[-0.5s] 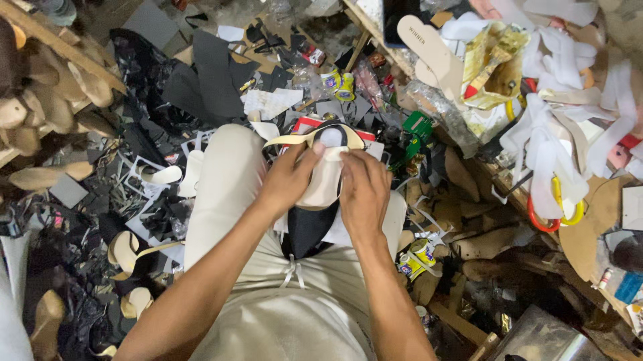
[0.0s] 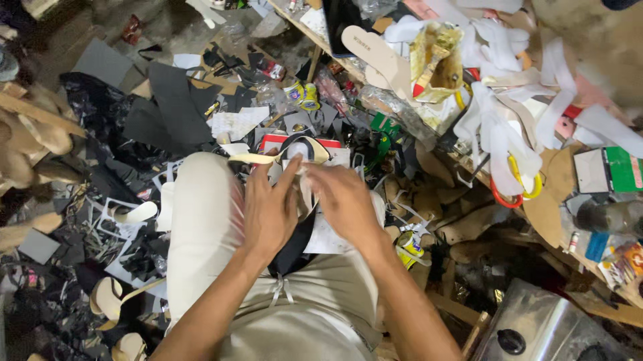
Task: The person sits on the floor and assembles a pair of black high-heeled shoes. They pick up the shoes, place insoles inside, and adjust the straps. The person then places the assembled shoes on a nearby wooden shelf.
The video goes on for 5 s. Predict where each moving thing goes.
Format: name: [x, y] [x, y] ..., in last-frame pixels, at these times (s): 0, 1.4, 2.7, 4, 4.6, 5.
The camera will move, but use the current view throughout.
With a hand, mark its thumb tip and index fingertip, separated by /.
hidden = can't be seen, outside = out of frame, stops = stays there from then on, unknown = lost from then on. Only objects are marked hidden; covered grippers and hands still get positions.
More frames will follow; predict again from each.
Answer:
black high-heeled shoe with cream strap: [296, 206] [297, 192] [306, 190] [303, 187] [301, 185] [298, 185]
beige insole: [303, 193] [301, 181] [312, 179] [307, 175] [304, 170] [302, 171]
left hand: [293, 188]/[291, 159] [299, 163]/[293, 141] [308, 161]/[301, 142] [303, 149]/[292, 129] [312, 153]/[287, 105] [309, 150]/[293, 108]
right hand: [324, 178]/[319, 161] [453, 61]/[445, 78] [333, 163]/[327, 139] [340, 184]/[322, 158] [321, 154]/[337, 118] [312, 149]/[326, 116]

